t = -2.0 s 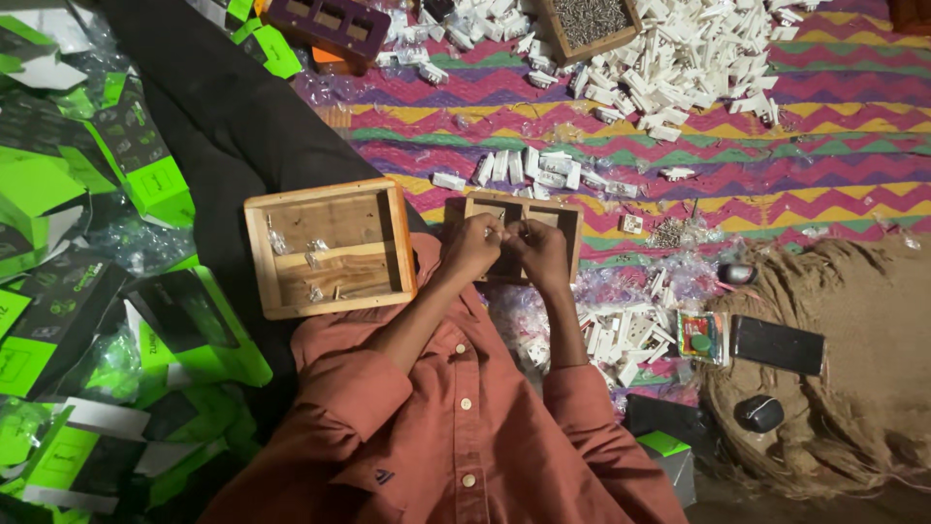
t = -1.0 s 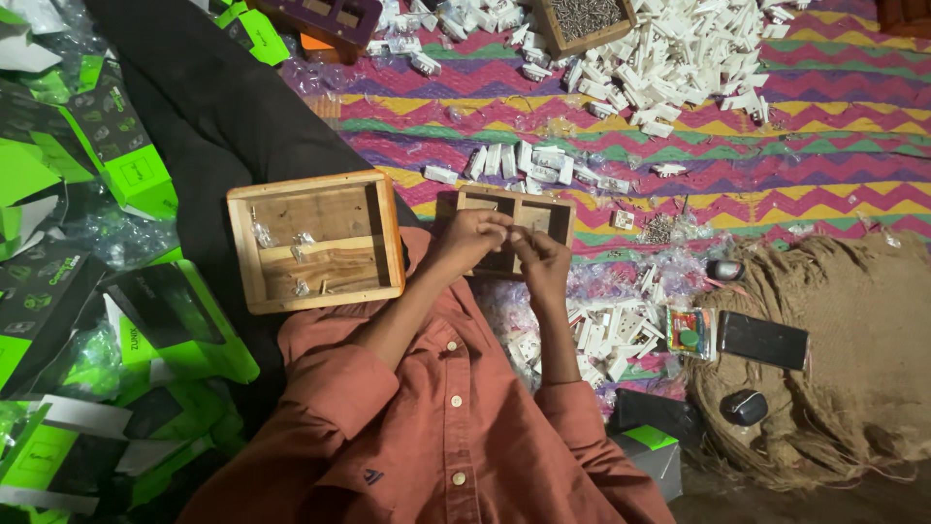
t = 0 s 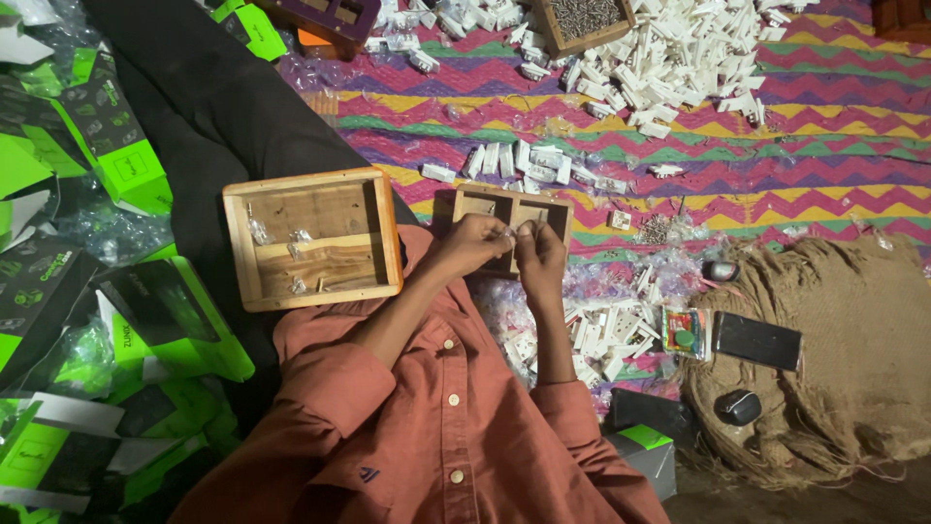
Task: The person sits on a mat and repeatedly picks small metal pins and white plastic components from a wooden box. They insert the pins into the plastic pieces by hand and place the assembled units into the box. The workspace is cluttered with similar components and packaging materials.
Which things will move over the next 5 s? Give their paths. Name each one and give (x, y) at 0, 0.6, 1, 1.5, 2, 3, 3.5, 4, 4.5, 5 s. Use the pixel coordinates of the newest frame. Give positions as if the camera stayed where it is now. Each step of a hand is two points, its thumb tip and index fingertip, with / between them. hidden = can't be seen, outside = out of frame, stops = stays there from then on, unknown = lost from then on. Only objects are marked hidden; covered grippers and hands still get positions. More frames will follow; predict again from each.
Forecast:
small clear plastic component with metal pins: (511, 233) (502, 223) (502, 230) (499, 224) (497, 218) (530, 260) stops
left hand: (512, 239)/(512, 238) (502, 222)/(504, 220) (500, 228)/(503, 232) (497, 256)/(520, 250) (498, 229)/(497, 222) (479, 219)/(485, 217) (478, 221)/(484, 220) (478, 218)/(486, 209) (509, 279)/(494, 281) (434, 270)/(444, 251)
right hand: (525, 227)/(518, 235) (518, 244)/(513, 231) (508, 242)/(506, 240) (531, 225)/(528, 213) (503, 219)/(496, 231) (512, 280)/(514, 269) (490, 315)/(502, 317) (494, 316)/(501, 313) (524, 315)/(523, 313) (547, 297)/(552, 299)

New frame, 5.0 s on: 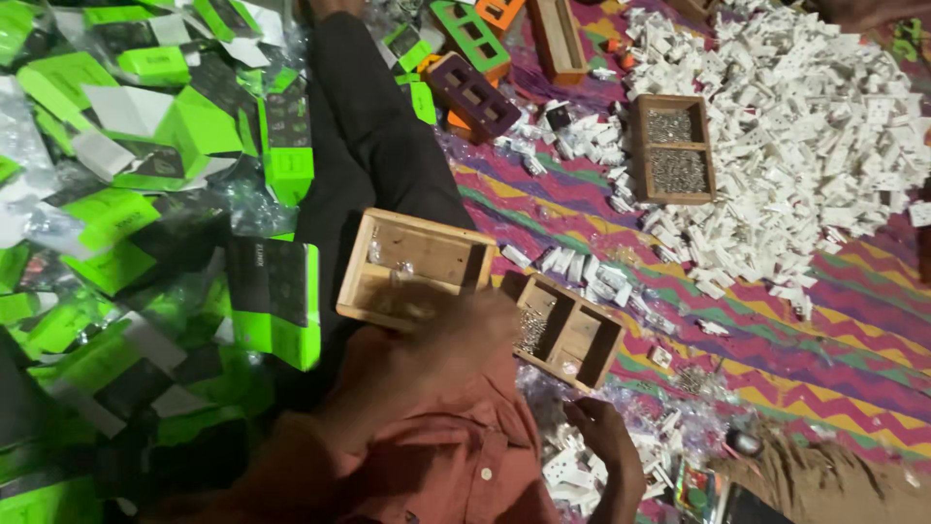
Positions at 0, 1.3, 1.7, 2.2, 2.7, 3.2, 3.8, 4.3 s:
small clear plastic component with metal pins: (406, 268) (552, 360) (544, 362) (554, 361) (552, 355) (555, 360) (555, 350) (550, 329)
left hand: (505, 342)/(520, 329) (548, 375)/(561, 357) (538, 372)/(547, 343) (541, 373)/(523, 362) (539, 370)/(530, 356) (540, 361)/(539, 355) (548, 347)/(543, 344) (545, 328)/(543, 336)
right hand: (571, 408)/(573, 412) (560, 357)/(548, 375) (542, 369)/(545, 363) (555, 360)/(543, 366) (558, 355)/(548, 365) (561, 359)/(553, 366) (575, 360)/(564, 359) (548, 357)/(538, 354)

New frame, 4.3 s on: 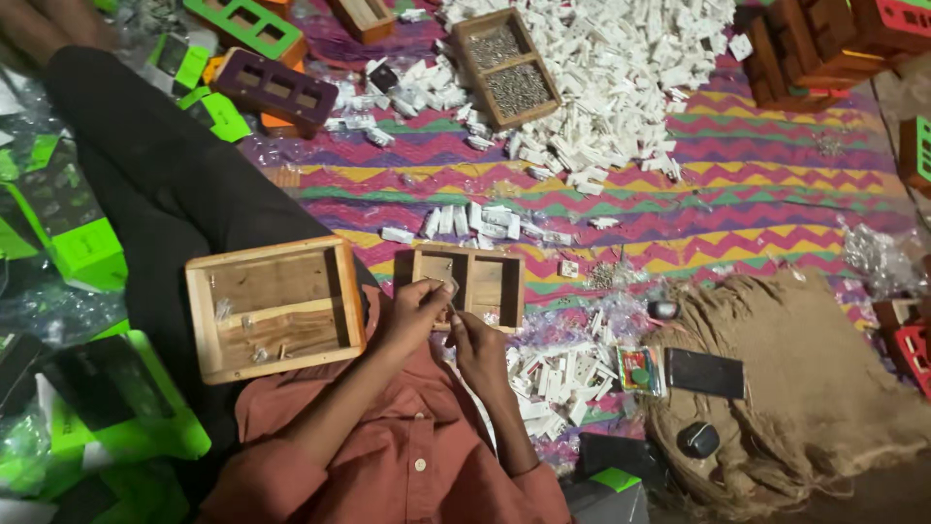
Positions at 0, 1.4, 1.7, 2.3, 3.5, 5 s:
small clear plastic component with metal pins: (260, 354) (260, 354) (260, 354) (260, 354) hidden (457, 321)
left hand: (447, 290)/(450, 298) (453, 342)/(457, 338) (446, 290)/(445, 283) (451, 289)/(453, 288) outside (463, 313)/(464, 303)
right hand: (455, 318)/(448, 319) (549, 274)/(547, 277) (525, 302)/(527, 302) (475, 333)/(480, 325) (260, 367)/(225, 345) (461, 320)/(459, 319)

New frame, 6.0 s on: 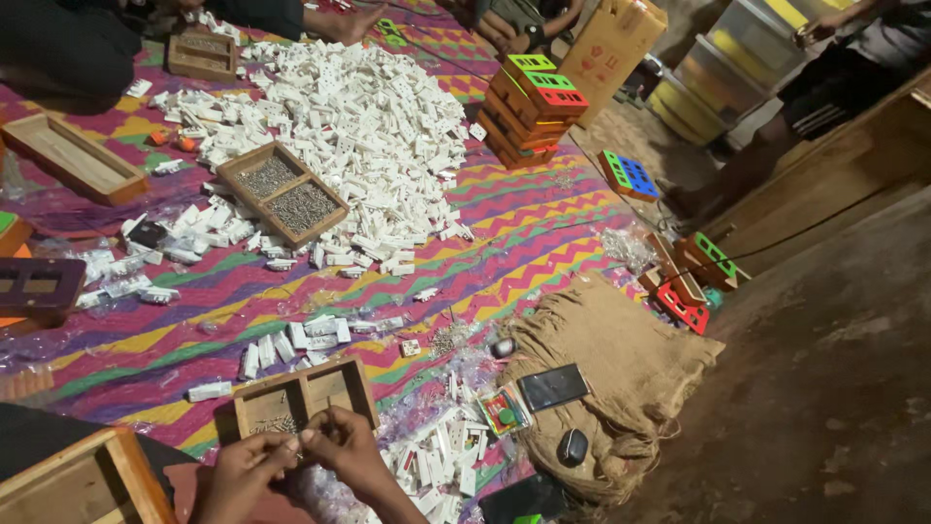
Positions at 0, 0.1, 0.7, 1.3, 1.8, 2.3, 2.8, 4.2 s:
left hand: (288, 449)/(294, 444) (289, 451)/(292, 441) (295, 457)/(291, 453) (302, 455)/(301, 457) (289, 427)/(294, 431) (286, 436)/(292, 432) (295, 445)/(301, 435) (274, 425)/(280, 424)
right hand: (307, 436)/(310, 438) (306, 434)/(312, 445) (305, 442)/(303, 442) (311, 439)/(312, 438) (316, 455)/(310, 449) (305, 450)/(309, 465) (328, 400)/(323, 417) (335, 446)/(333, 447)

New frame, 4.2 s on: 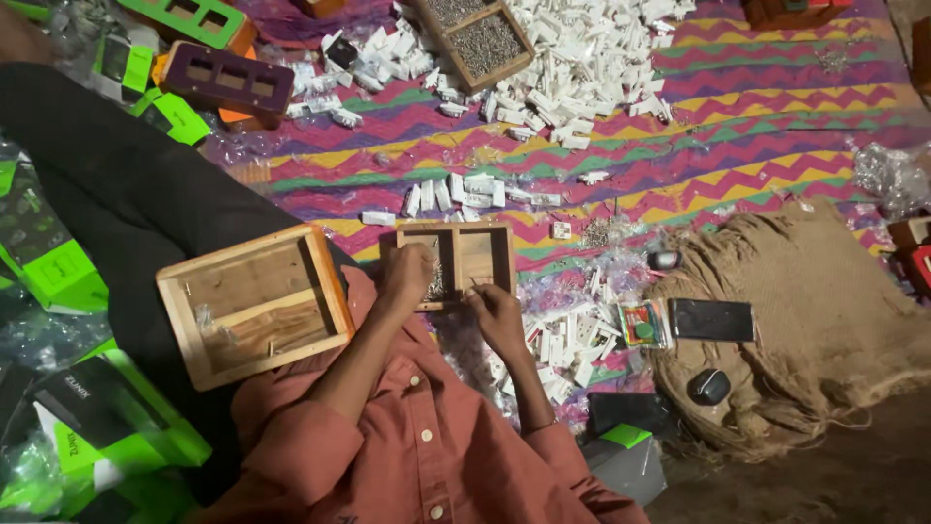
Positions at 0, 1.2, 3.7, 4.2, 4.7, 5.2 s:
right hand: (472, 296)/(470, 296) (456, 331)/(466, 325) (478, 295)/(489, 303) stops

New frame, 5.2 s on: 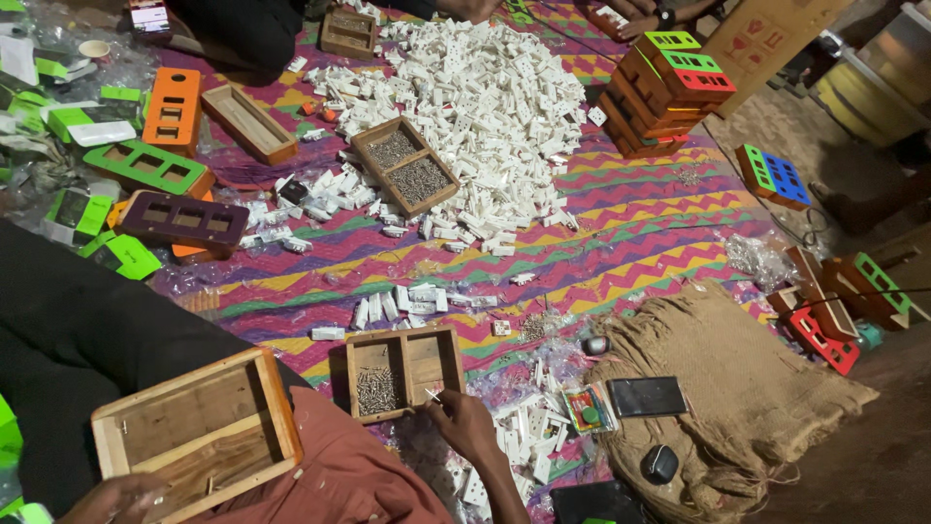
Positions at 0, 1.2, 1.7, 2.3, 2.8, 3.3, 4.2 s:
small clear plastic component with metal pins: hidden (404, 396) (413, 385) (413, 394) (403, 391) (399, 386) (394, 378)
left hand: (170, 484)/(178, 458) (411, 383)/(405, 383) (419, 390)/(416, 385) (414, 397)/(415, 395) (408, 392)/(407, 387) (401, 383)/(401, 386) (394, 378)/(396, 383)
right hand: (428, 404)/(437, 408) (418, 389)/(417, 386) (426, 382)/(426, 390) (426, 380)/(425, 393) (410, 390)/(411, 396) (427, 376)/(421, 374) (404, 395)/(408, 410)

